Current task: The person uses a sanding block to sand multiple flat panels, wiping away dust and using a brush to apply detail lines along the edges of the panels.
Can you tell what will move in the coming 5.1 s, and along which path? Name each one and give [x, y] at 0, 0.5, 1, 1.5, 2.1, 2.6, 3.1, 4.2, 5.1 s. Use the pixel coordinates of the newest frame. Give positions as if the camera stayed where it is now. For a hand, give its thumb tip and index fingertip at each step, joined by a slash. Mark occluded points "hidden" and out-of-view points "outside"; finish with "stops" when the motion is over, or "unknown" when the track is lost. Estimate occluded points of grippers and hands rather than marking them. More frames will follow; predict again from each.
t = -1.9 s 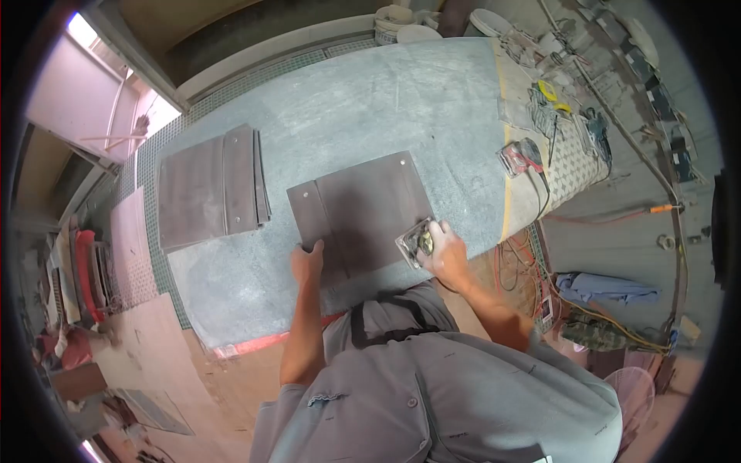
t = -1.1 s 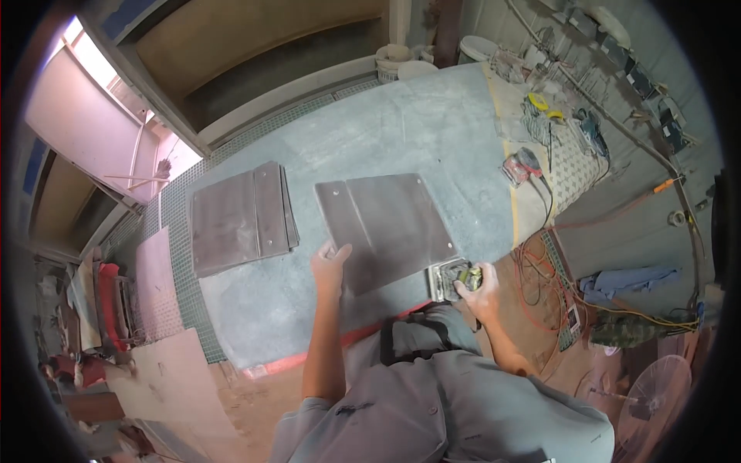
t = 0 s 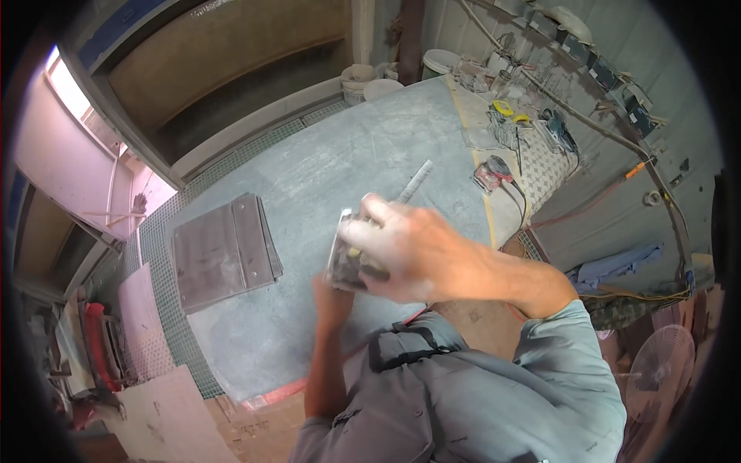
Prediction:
green electric palm sander: [357, 255] [420, 169] [405, 210] [475, 253] [520, 241] [534, 168] [511, 171] [521, 173] [521, 173]
flat brown grooved panel: [405, 194] [384, 237] [370, 258] [356, 216] [346, 234] [347, 270] [330, 285] [369, 263] [366, 255]
pale rectangular sanding block: hidden hidden hidden hidden [481, 134] [481, 134] [481, 134] [410, 238] [337, 309]
left hand: [358, 273]/[351, 267] [369, 268]/[360, 246] [368, 273]/[360, 256] [320, 252]/[307, 249] [279, 245]/[286, 250] [308, 313]/[316, 308] [305, 330]/[313, 320] [356, 314]/[355, 325] [341, 324]/[332, 319]
right hand: [373, 272]/[350, 236] [430, 165]/[428, 132] [407, 208]/[407, 169] [479, 249]/[493, 231] [522, 243]/[531, 227] [537, 172]/[546, 161] [509, 166]/[518, 157] [422, 248]/[407, 244] [344, 276]/[326, 272]

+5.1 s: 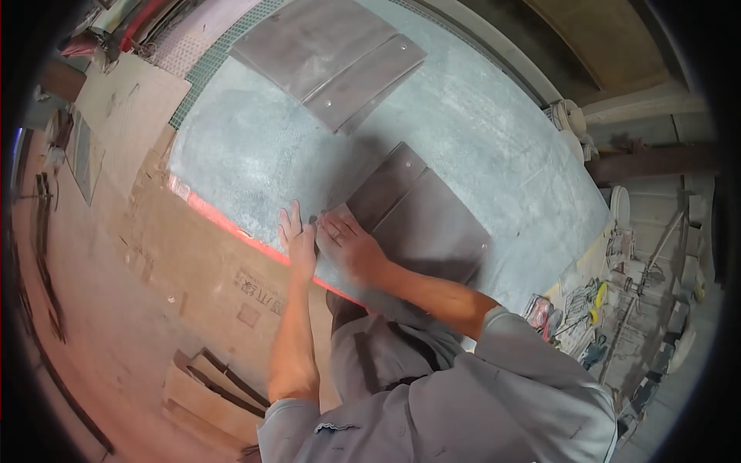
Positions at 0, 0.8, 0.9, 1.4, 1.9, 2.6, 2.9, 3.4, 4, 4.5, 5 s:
flat brown grooved panel: [415, 223] [394, 233] [390, 232] [421, 229] [417, 235] [423, 230] [413, 239] [416, 238] [465, 269] [501, 242] [510, 238]
pale rectangular sanding block: [337, 229] [474, 231] [466, 242] [460, 287] [457, 295] [486, 262] [418, 333] [444, 301] [500, 328] [487, 264] [535, 288]
left hand: [321, 233]/[321, 220] [311, 233]/[306, 218] [311, 230]/[302, 215] [427, 244]/[425, 206] [425, 239]/[424, 202] [429, 240]/[427, 202] [427, 235]/[423, 197] [370, 292]/[409, 256] [451, 273]/[470, 262] [504, 243]/[505, 214] [510, 243]/[509, 215]
right hand: [379, 212]/[373, 190] [445, 247]/[453, 228] [434, 265]/[441, 246] [434, 295]/[457, 278] [434, 289]/[459, 278] [455, 262]/[482, 257] [392, 332]/[418, 321] [435, 295]/[422, 292] [475, 324]/[490, 314] [463, 259]/[481, 249] [501, 276]/[539, 264]

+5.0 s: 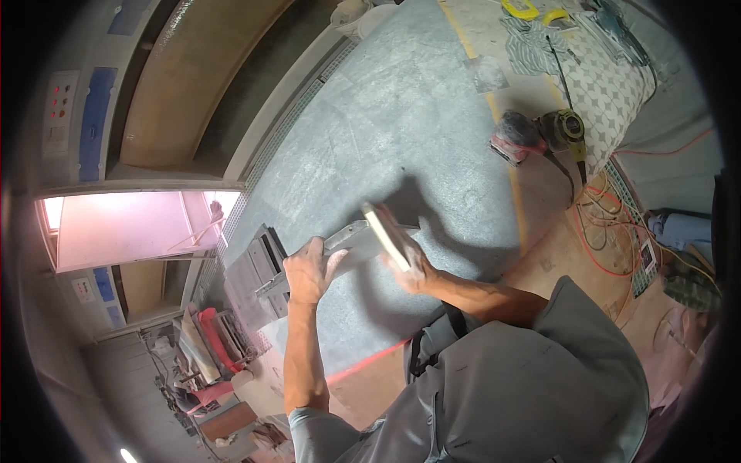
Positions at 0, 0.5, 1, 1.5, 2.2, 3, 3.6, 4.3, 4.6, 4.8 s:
flat brown grooved panel: [345, 247] [346, 248] [326, 273] [348, 258] [348, 250] [368, 264] [364, 262] [358, 271] [354, 272] [351, 276]
pale rectangular sanding block: [387, 236] [413, 223] [428, 210] [296, 297] [424, 170] [380, 204] [390, 236] [350, 238] [347, 277] [339, 277]
left hand: [346, 251]/[318, 256] [349, 252]/[323, 253] [357, 259]/[334, 260] [305, 286]/[291, 277] [306, 277]/[306, 274] [367, 279]/[326, 277] [362, 295]/[331, 292] [350, 305]/[338, 301] [347, 311]/[339, 306] [345, 313]/[334, 307]
right hand: [384, 254]/[378, 212] [408, 242]/[409, 224] [432, 232]/[433, 219] [313, 307]/[290, 290] [415, 204]/[411, 191] [387, 226]/[377, 200] [394, 257]/[380, 237] [355, 251]/[341, 236] [355, 280]/[336, 273] [346, 280]/[326, 272]

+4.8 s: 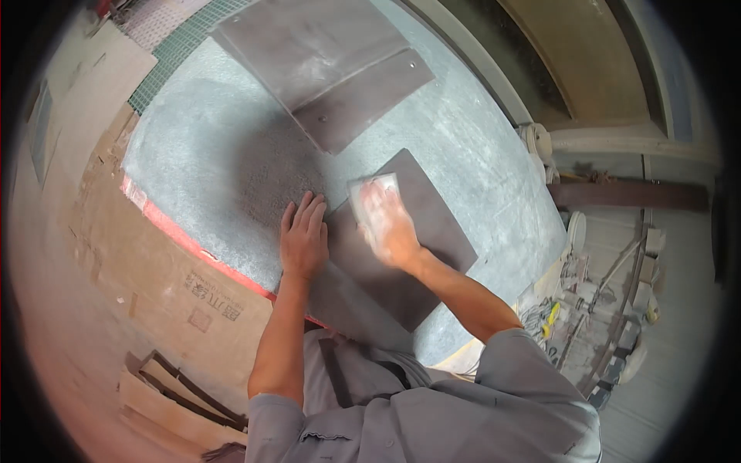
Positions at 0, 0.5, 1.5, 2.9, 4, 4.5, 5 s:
flat brown grooved panel: [401, 240] [396, 248] [398, 246] [474, 265] [520, 247] stops
flat brown grooved panel: [321, 64] [321, 64] [321, 64] [321, 64] [323, 50] [307, 103] [352, 234]
pale rectangular sanding block: [374, 204] [374, 202] [369, 295] [501, 274] [504, 276] [425, 286] [433, 337]
left hand: [320, 223]/[323, 201] [313, 225]/[291, 192] [324, 218]/[322, 212] [444, 240]/[434, 218] [307, 106]/[290, 121] [236, 100]/[252, 115] [347, 153]/[313, 150]
right hand: [372, 214]/[379, 181] [346, 243]/[343, 214] [369, 314]/[375, 283] [498, 277]/[507, 267] [513, 279]/[508, 274] [423, 290]/[437, 281] [425, 334]/[434, 329]

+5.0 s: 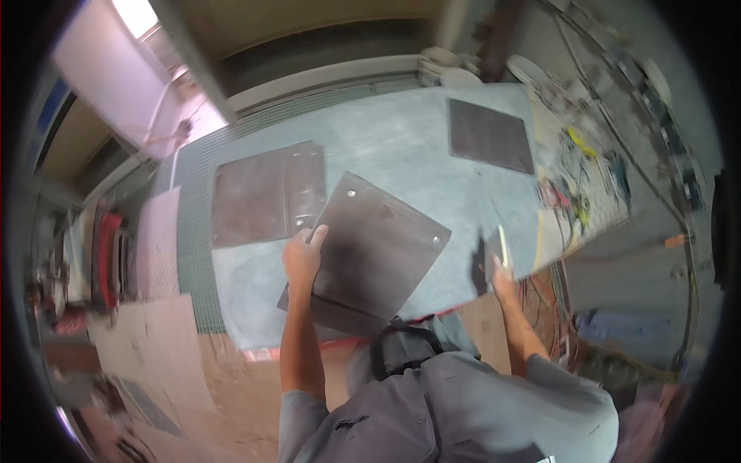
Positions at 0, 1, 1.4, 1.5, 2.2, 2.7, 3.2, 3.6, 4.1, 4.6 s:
flat brown grooved panel: [366, 255] [420, 252] [421, 250] [421, 248] [408, 255] [399, 263] [396, 266] [394, 267] [396, 263] [403, 260]
pale rectangular sanding block: [500, 251] [444, 236] [463, 289] [459, 287] [473, 291] [427, 300] [378, 260] [362, 291] [407, 300] [463, 230]
left hand: [322, 228]/[311, 243] [413, 256]/[400, 227] [414, 258]/[400, 229] [414, 258]/[401, 229] [390, 281]/[360, 259] [376, 297]/[339, 283] [353, 294]/[343, 280] [317, 304]/[320, 285] [361, 289]/[343, 281] [370, 296]/[348, 301]
right hand: [491, 255]/[497, 246] [444, 244]/[448, 222] [456, 294]/[462, 271] [456, 296]/[461, 272] [467, 303]/[472, 280] [424, 308]/[418, 282] [387, 271]/[369, 259] [372, 297]/[350, 295] [419, 294]/[398, 286] [465, 234]/[463, 228]

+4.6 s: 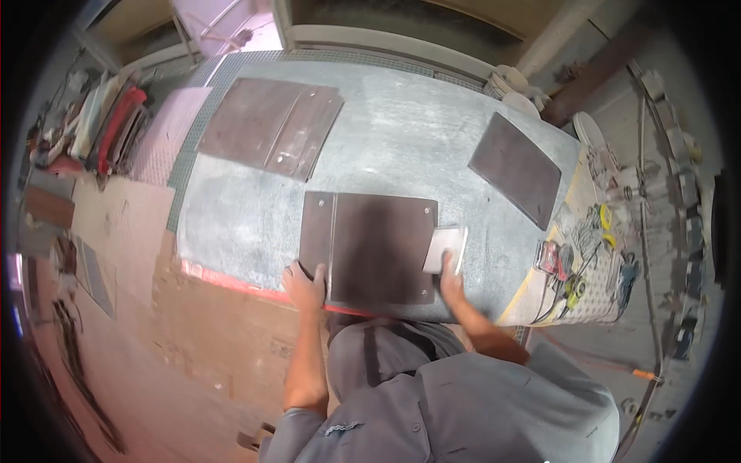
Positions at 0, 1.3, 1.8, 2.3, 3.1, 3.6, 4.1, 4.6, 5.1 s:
flat brown grooved panel: [368, 248] [397, 219] [401, 222] [400, 219] [401, 223] [399, 224] [400, 221] [399, 220] [408, 214]
pale rectangular sanding block: [446, 249] [442, 236] [370, 251] [355, 199] [370, 248] [367, 245] [341, 263] [393, 270] [431, 272]
left hand: [320, 266]/[297, 260] [355, 240]/[327, 208] [337, 233]/[333, 211] [306, 218]/[321, 211] [340, 227]/[332, 206] [334, 227]/[332, 208] [280, 217]/[305, 210] [351, 214]/[320, 202] [357, 216]/[323, 198]
right hand: [445, 254]/[448, 247] [429, 257]/[443, 231] [373, 264]/[366, 240] [350, 236]/[340, 212] [368, 277]/[357, 256] [365, 271]/[354, 245] [339, 269]/[328, 250] [387, 281]/[382, 259] [419, 280]/[429, 251]

